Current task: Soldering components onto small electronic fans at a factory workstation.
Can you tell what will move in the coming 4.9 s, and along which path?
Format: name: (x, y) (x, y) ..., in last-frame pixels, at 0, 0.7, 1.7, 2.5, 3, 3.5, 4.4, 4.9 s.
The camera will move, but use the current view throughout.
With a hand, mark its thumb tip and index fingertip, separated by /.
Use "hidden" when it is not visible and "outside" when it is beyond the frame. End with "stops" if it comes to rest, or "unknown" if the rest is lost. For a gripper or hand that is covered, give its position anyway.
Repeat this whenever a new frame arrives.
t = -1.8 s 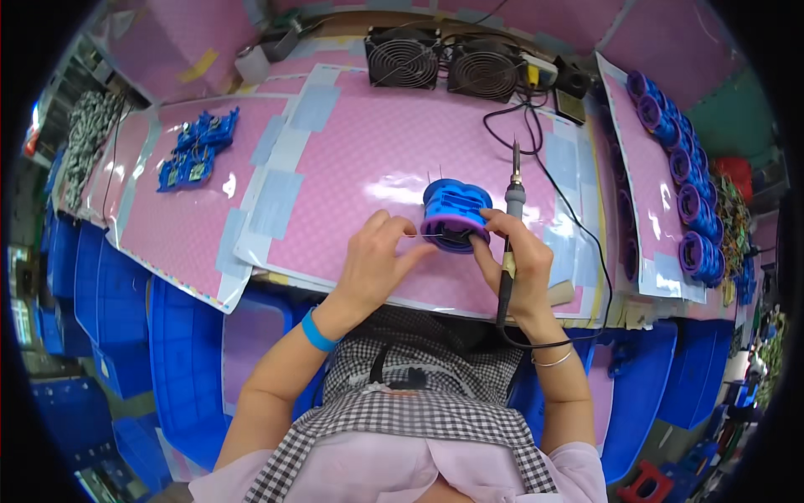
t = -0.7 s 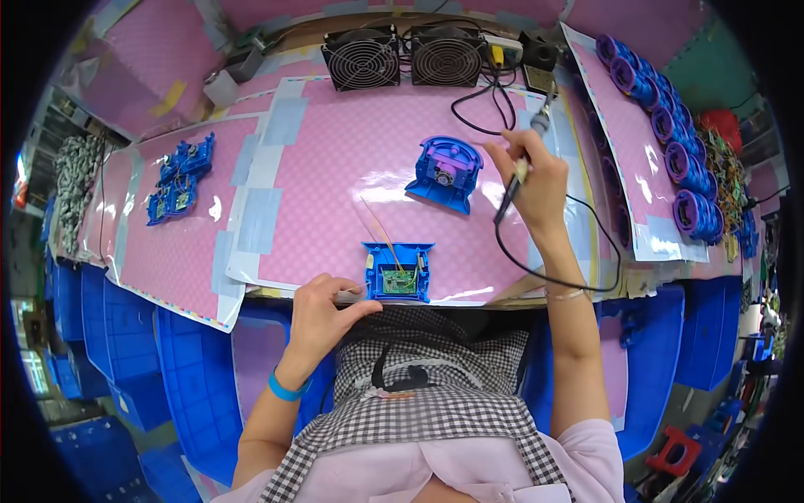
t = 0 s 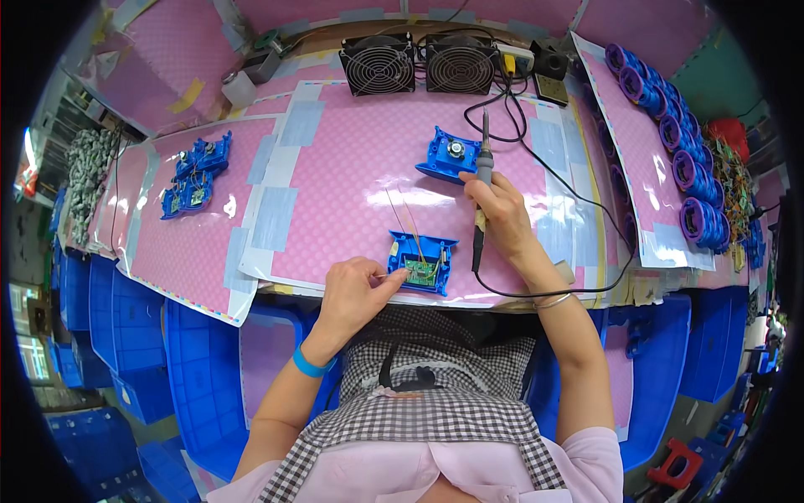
soldering iron: (484, 180) (519, 246) (500, 247) (517, 242) stops
blue housing half with round speaker: (454, 156) (438, 201) stops
thin solder wire: (381, 277) (405, 216) hidden hidden hidden hidden hidden hidden
left hand: (402, 274)/(382, 278) (390, 216)/(391, 211) unknown
right hand: (469, 200)/(474, 195) (524, 255)/(512, 238) (500, 241)/(491, 228) (512, 237)/(507, 226) (508, 237)/(502, 225) (506, 237)/(501, 224) stops

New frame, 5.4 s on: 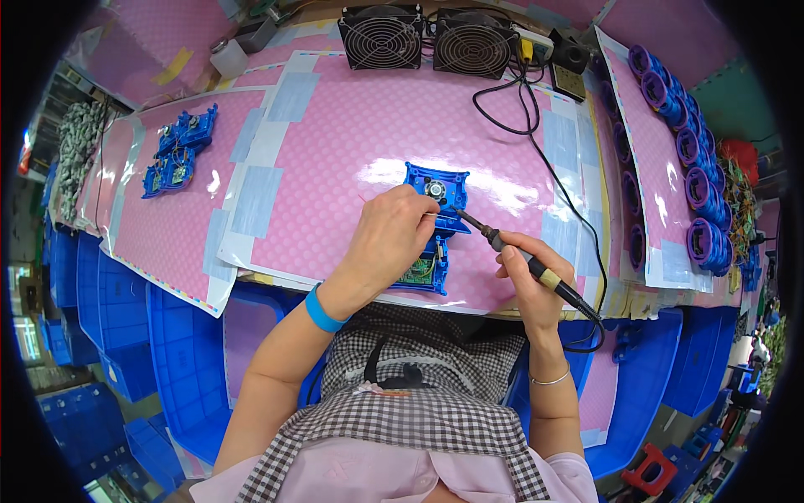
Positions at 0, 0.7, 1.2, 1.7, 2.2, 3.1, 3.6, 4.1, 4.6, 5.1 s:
soldering iron: (511, 248) (511, 248) (520, 250) (533, 251) (522, 251) (495, 243) (498, 244) (502, 245) (497, 243) (510, 245)
left hand: (430, 216)/(432, 208) (431, 216)/(431, 209) (430, 215)/(431, 208) (390, 205)/(389, 200) (389, 202)/(379, 201) (423, 207)/(418, 200) stops
right hand: (507, 249)/(504, 233) (507, 250)/(504, 232) (517, 250)/(513, 234) (524, 253)/(526, 233) (514, 255)/(515, 236) (487, 246)/(486, 227) (490, 246)/(489, 228) (496, 248)/(495, 229) (486, 246)/(486, 228) (502, 247)/(501, 228)

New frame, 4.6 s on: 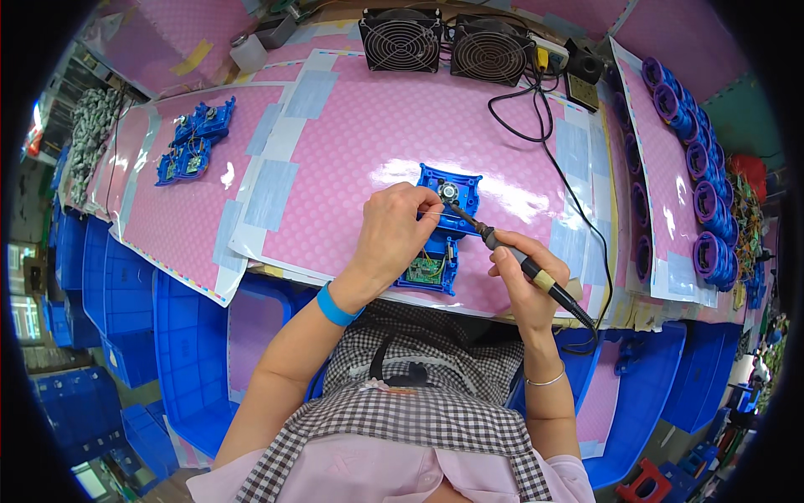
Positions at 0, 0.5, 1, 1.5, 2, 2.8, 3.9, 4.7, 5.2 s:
soldering iron: (506, 248) (519, 250) (599, 253) (614, 230) (637, 285) (691, 121) (539, 205) (470, 268) (484, 284)
blue housing half with circuit board: (428, 267) (428, 267) (428, 267) (397, 237) (219, 152) hidden hidden hidden hidden
blue housing half with round speaker: (450, 196) (450, 196) (450, 196) (442, 188) (252, 112) hidden hidden hidden hidden
blue housing half with circuit board: hidden hidden hidden hidden hidden hidden (410, 259) (430, 261) (427, 276)
blue housing half with round speaker: hidden hidden hidden hidden hidden (675, 112) (467, 186) (447, 198) (447, 198)
left hand: (436, 208)/(433, 203) (435, 209)/(432, 202) (439, 210)/(435, 202) (463, 248)/(439, 242) (245, 130)/(245, 133) (223, 174)/(230, 154) (393, 273)/(372, 277) (386, 265)/(423, 210) (310, 245)/(384, 220)
right hand: (496, 250)/(497, 232) (511, 251)/(511, 233) (594, 257)/(596, 234) (614, 242)/(613, 217) (639, 295)/(640, 273) (667, 114)/(679, 111) (492, 210)/(515, 203) (421, 287)/(452, 287) (421, 312)/(463, 308)

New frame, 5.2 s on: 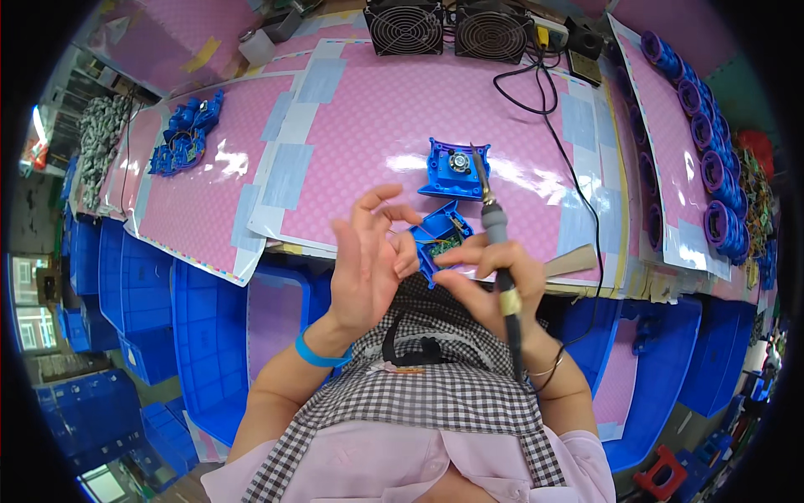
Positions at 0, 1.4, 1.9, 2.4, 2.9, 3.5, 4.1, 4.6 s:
soldering iron: (499, 245) (552, 229) (523, 214) (523, 214) (520, 217) (536, 214) stops
left hand: (328, 211)/(399, 188) (373, 191)/(370, 187) (424, 181)/(428, 174) (426, 181)/(431, 174) (433, 182)/(436, 175) (455, 182)/(456, 178) (447, 180)/(447, 171) (432, 174)/(427, 164)
right hand: (438, 276)/(479, 269) (542, 228)/(544, 201) (514, 210)/(512, 195) (514, 211)/(513, 196) (511, 217)/(513, 199) (527, 212)/(528, 195) stops

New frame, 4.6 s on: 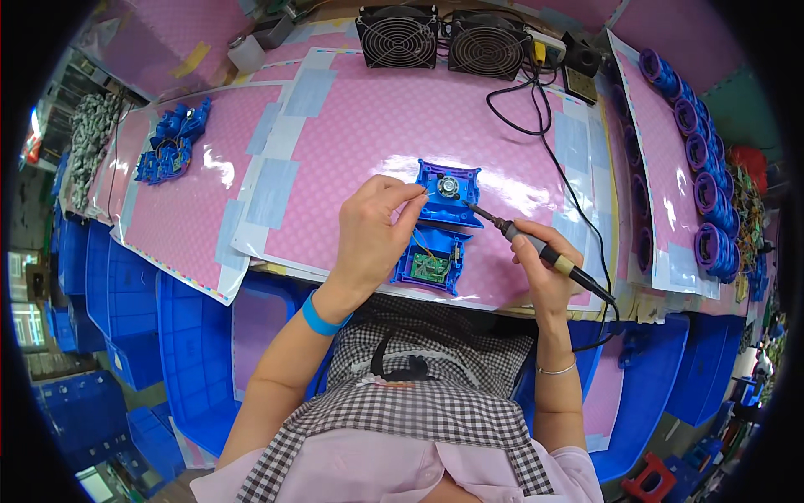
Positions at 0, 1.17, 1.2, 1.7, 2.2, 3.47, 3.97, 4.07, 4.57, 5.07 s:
soldering iron: (525, 239) (525, 240) (525, 240) (539, 245) (528, 242) (537, 241) (509, 239) (509, 239) (522, 241) (569, 249)
left hand: (421, 197)/(417, 187) (449, 210)/(447, 205) (449, 209)/(447, 204) (450, 209)/(447, 205) (449, 208)/(446, 206) (442, 202)/(433, 194) (437, 202)/(433, 195) (436, 202)/(433, 194) (437, 202)/(434, 194) (443, 206)/(434, 199)
right hand: (515, 240)/(516, 224) (515, 240)/(518, 222) (514, 240)/(518, 222) (527, 245)/(531, 227) (519, 241)/(522, 223) (525, 241)/(529, 226) (498, 239)/(499, 225) (499, 237)/(500, 222) (512, 240)/(515, 225) (561, 242)/(562, 225)

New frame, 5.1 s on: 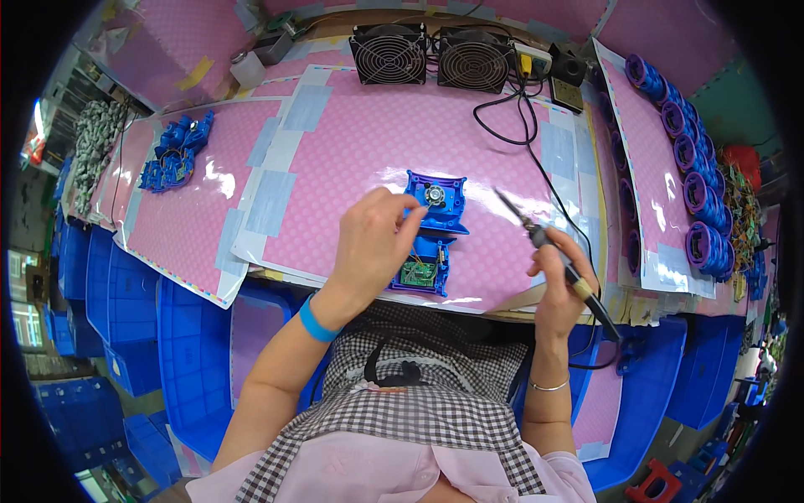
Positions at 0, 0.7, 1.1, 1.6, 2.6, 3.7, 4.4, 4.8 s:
soldering iron: (551, 251) (658, 295) (714, 324) (700, 277) (542, 184) (542, 250) (499, 256) (502, 255)
blue housing half with circuit board: (421, 267) (208, 163) hidden hidden hidden hidden hidden hidden
blue housing half with round speaker: (435, 201) (240, 127) hidden hidden hidden hidden hidden hidden
blue housing half with circuit board: hidden hidden hidden (678, 243) (459, 284) (422, 270) stops
blue housing half with round speaker: hidden hidden hidden (710, 227) (446, 210) stops
left hand: (426, 215)/(418, 208) (231, 144)/(231, 148) (211, 150)/(217, 155) (323, 233)/(323, 262) (456, 286)/(419, 284) (371, 232)/(354, 235) (415, 222)/(419, 214) (415, 220)/(419, 213)
right hand: (543, 245)/(544, 229) (655, 303)/(664, 280) (721, 302)/(725, 295) (679, 254)/(695, 254) (503, 195)/(517, 184) (503, 272)/(509, 257) (492, 252)/(490, 236) (495, 248)/(492, 234)

